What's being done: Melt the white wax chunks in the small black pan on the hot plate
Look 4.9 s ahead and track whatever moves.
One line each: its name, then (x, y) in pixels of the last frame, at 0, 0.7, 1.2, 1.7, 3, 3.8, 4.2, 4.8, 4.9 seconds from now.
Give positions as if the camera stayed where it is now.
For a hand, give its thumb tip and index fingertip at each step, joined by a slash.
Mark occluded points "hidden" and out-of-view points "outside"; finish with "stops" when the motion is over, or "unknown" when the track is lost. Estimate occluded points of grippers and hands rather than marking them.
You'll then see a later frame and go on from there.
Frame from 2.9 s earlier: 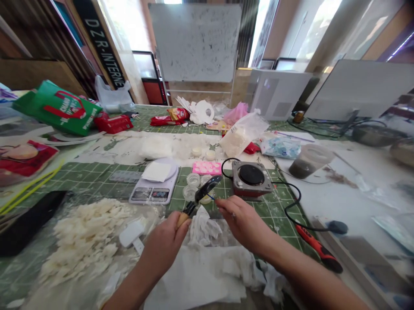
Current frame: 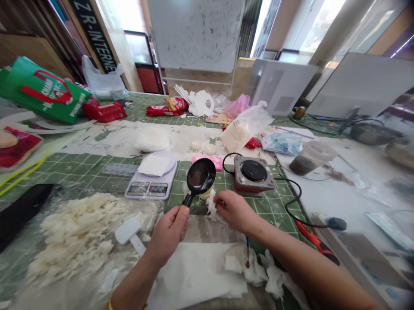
small black pan with wooden handle: (200, 178) (196, 184) (205, 191) (203, 188) (201, 197) (198, 214) (194, 198) (199, 190) (191, 182)
crumpled white tissue: (212, 204) (222, 184) (215, 208) (211, 202) (216, 181) (195, 180) (208, 197) (238, 214) (236, 212)
left hand: (190, 209)/(186, 220) (200, 222)/(195, 239) (207, 236)/(202, 257) (206, 246)/(199, 265) (190, 265)/(182, 276) (208, 279)/(195, 282) (211, 275)/(197, 273) (209, 235)/(193, 245) (202, 225)/(186, 237)
right hand: (220, 203)/(214, 202) (219, 189)/(218, 175) (220, 209)/(213, 204) (218, 223)/(209, 204) (228, 201)/(216, 190) (206, 224)/(188, 199) (209, 212)/(202, 191) (255, 218)/(241, 197) (249, 218)/(236, 201)

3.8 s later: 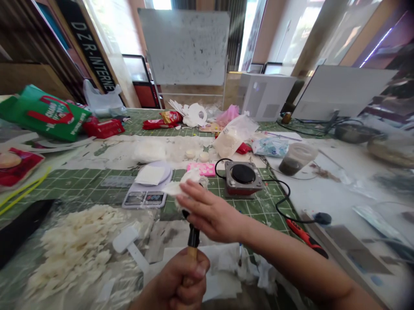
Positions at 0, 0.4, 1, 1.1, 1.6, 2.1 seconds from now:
small black pan with wooden handle: (190, 215) (186, 202) (191, 194) (183, 187) (228, 165) (202, 168)
crumpled white tissue: (184, 183) (199, 199) (219, 211) (220, 210) (206, 233) (206, 233)
left hand: (198, 273)/(188, 277) (202, 270)/(189, 270) (201, 235)/(187, 246) (194, 226)/(180, 239) (226, 194)/(215, 206) (198, 192)/(193, 207)
right hand: (194, 221)/(178, 200) (200, 213)/(194, 194) (235, 212)/(224, 195) (234, 215)/(223, 200) (234, 261)/(219, 240) (245, 265)/(227, 246)

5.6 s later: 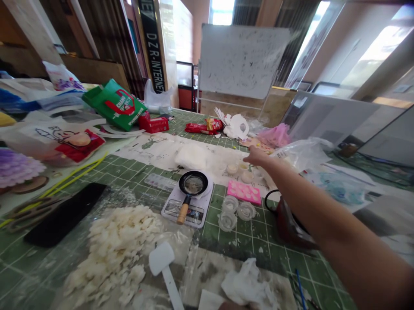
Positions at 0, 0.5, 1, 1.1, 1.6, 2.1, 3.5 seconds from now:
white plastic scoop: (166, 270) (166, 270) (166, 270) (166, 270) (165, 273) (159, 271) (156, 272)
right hand: (245, 157)/(248, 152) (296, 298)/(281, 277) unknown

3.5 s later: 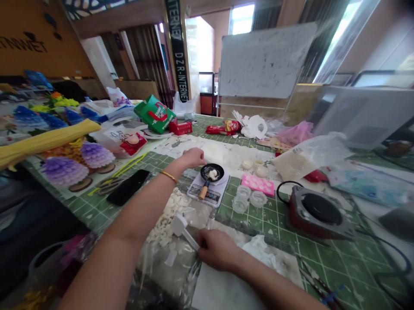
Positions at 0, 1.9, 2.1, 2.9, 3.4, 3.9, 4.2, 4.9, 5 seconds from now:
small black pan with wooden handle: (212, 174) (211, 174) (211, 174) (211, 173) (208, 161) (284, 179) (328, 202) (326, 205) (326, 205)
clump of white wax chunks: (213, 174) (212, 175) (212, 175) (213, 170) (210, 157) (281, 180) (338, 205) stops
left hand: (206, 164)/(201, 162) (212, 184)/(201, 193) (213, 187)/(206, 197) (213, 185)/(207, 196) (204, 175)/(199, 185) (272, 195)/(257, 206) (323, 214)/(304, 222) (292, 201)/(281, 211) (279, 209)/(267, 210)
right hand: (204, 250)/(201, 247) (234, 277)/(240, 281) (268, 297)/outside (223, 198)/(221, 189) (216, 194)/(217, 186) (287, 280)/(283, 277) outside outside outside

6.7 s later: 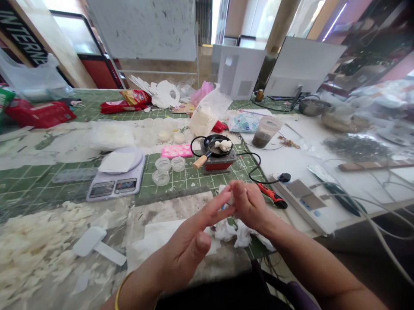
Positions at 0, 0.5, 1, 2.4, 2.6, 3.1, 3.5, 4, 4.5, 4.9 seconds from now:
thin blue brush: (220, 208) (220, 208) hidden (237, 132) (234, 135) (234, 136) (238, 133) (237, 133) (236, 134) (235, 136)
left hand: (208, 235)/(225, 194) (202, 226)/(203, 214) (205, 224)/(206, 217) (200, 159)/(193, 165) stops
right hand: (238, 180)/(234, 200) (238, 214)/(231, 202) (228, 195)/(227, 197) (240, 130)/(237, 133) (237, 132)/(234, 138) (234, 135)/(231, 141) (241, 132)/(238, 136) (241, 131)/(237, 134) (240, 132)/(237, 136) (232, 136)/(229, 140)

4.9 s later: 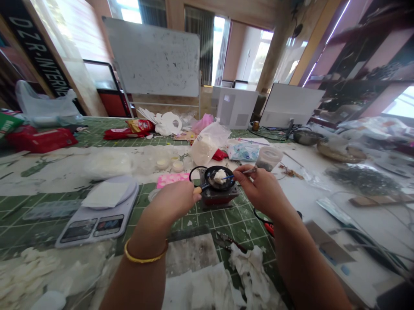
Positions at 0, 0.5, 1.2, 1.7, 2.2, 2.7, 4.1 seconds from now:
left hand: (201, 195)/(191, 203) (200, 197)/(190, 204) (201, 196)/(191, 204) (201, 196)/(190, 204) (201, 195)/(191, 204) (202, 196)/(192, 204) (199, 183)/(188, 189)
right hand: (236, 173)/(232, 176) (241, 169)/(238, 171) (236, 168)/(232, 173) (234, 169)/(230, 168) (236, 173)/(232, 175) (240, 170)/(235, 177) (231, 174)/(229, 176)

